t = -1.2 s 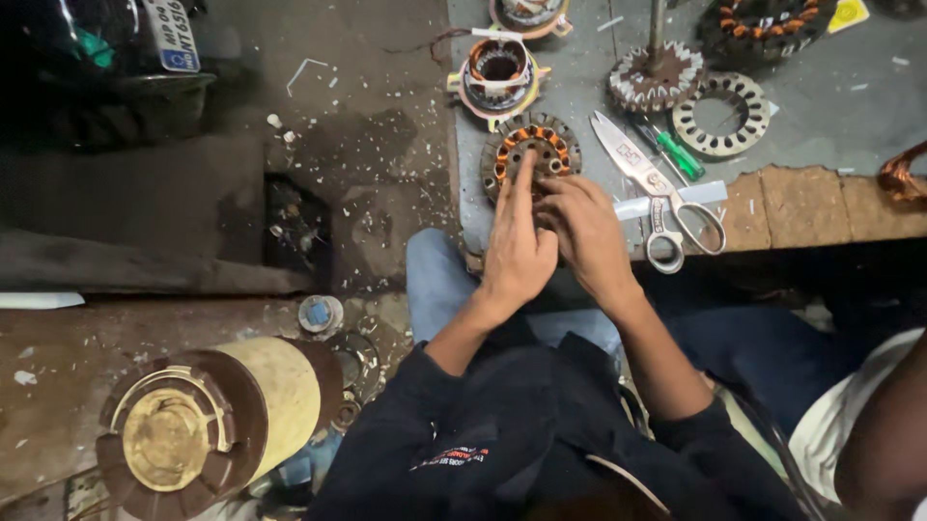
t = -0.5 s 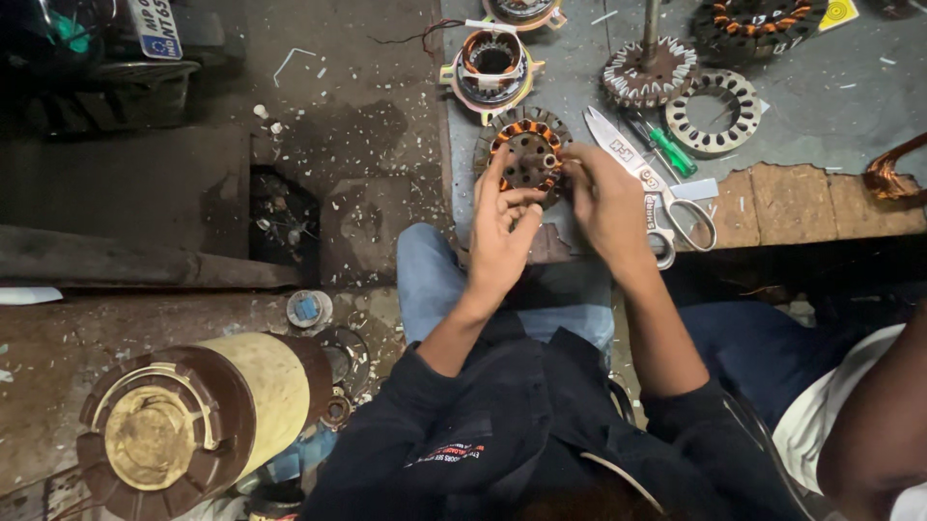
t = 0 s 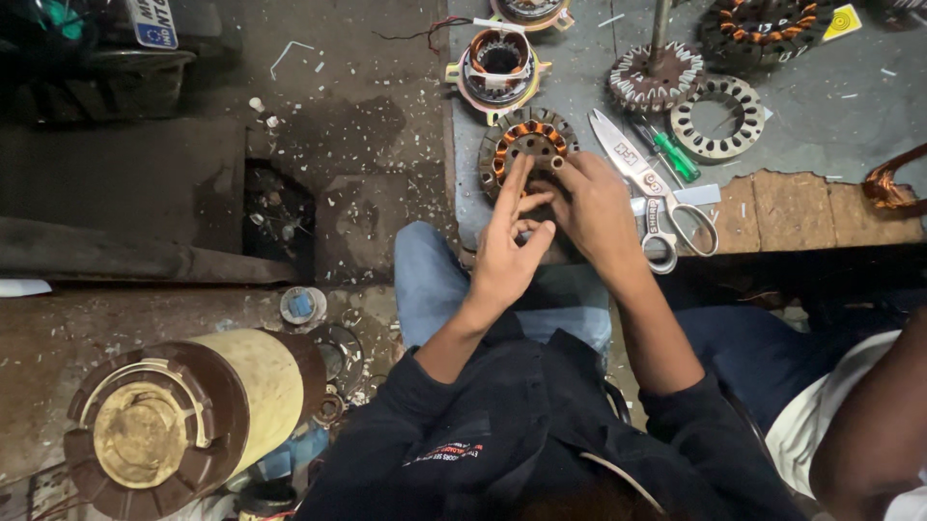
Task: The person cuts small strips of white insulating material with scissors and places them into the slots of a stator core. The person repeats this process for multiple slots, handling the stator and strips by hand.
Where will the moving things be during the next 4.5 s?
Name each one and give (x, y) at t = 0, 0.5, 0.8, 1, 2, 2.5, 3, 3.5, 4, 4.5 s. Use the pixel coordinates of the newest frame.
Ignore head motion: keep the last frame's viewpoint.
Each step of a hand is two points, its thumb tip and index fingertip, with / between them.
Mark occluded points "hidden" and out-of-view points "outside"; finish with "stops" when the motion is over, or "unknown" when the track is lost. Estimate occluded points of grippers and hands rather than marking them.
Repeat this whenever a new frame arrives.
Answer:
left hand: (550, 226)/(519, 156) (568, 202)/(524, 133) (548, 213)/(523, 139) (564, 214)/(532, 172) (559, 236)/(550, 215) (539, 261)/(538, 251) (533, 228)/(531, 219) (531, 216)/(524, 198) stops
right hand: (550, 189)/(550, 168) (595, 146)/(599, 141) (615, 143)/(621, 139) (610, 155)/(611, 154) (664, 197)/(660, 184) (558, 265)/(559, 252) (572, 234)/(576, 223) (572, 188)/(572, 177) (567, 188)/(565, 172) (576, 191)/(589, 177)

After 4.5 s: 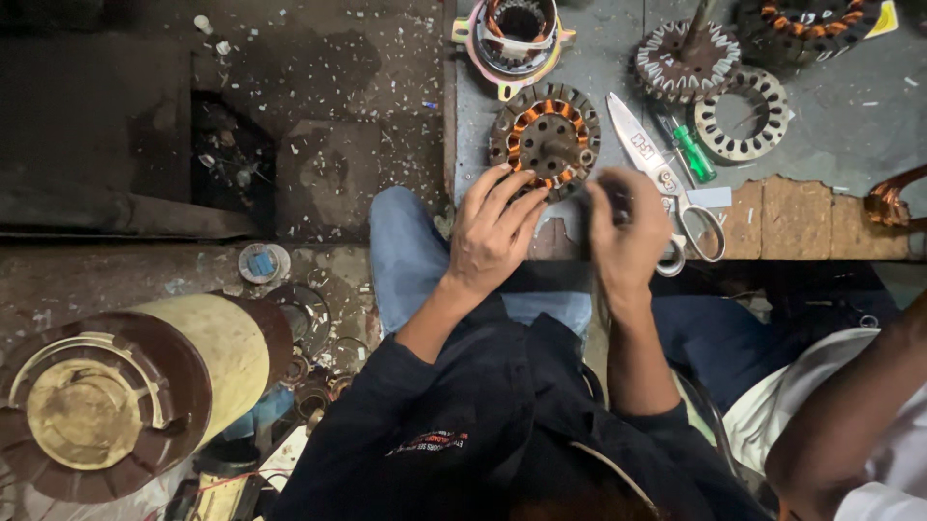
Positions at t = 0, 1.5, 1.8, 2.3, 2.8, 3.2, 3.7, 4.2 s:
dark round stator with copper windings and shaft: (545, 140) (551, 148) (561, 155) (564, 159) (571, 168) (569, 179) (575, 179) (579, 164)
left hand: (539, 206)/(541, 187) (550, 152)/(548, 126) (555, 149)/(564, 112) (560, 153)/(567, 123) (562, 156)/(573, 113) (563, 166)/(572, 117) (569, 169)/(571, 119) (576, 157)/(575, 130)
right hand: (591, 184)/(608, 170) (579, 168)/(591, 148) (574, 168)/(584, 148) (571, 167)/(581, 149) (570, 168)/(582, 149) (566, 174)/(579, 154) (614, 219)/(631, 208) (644, 214)/(651, 199)

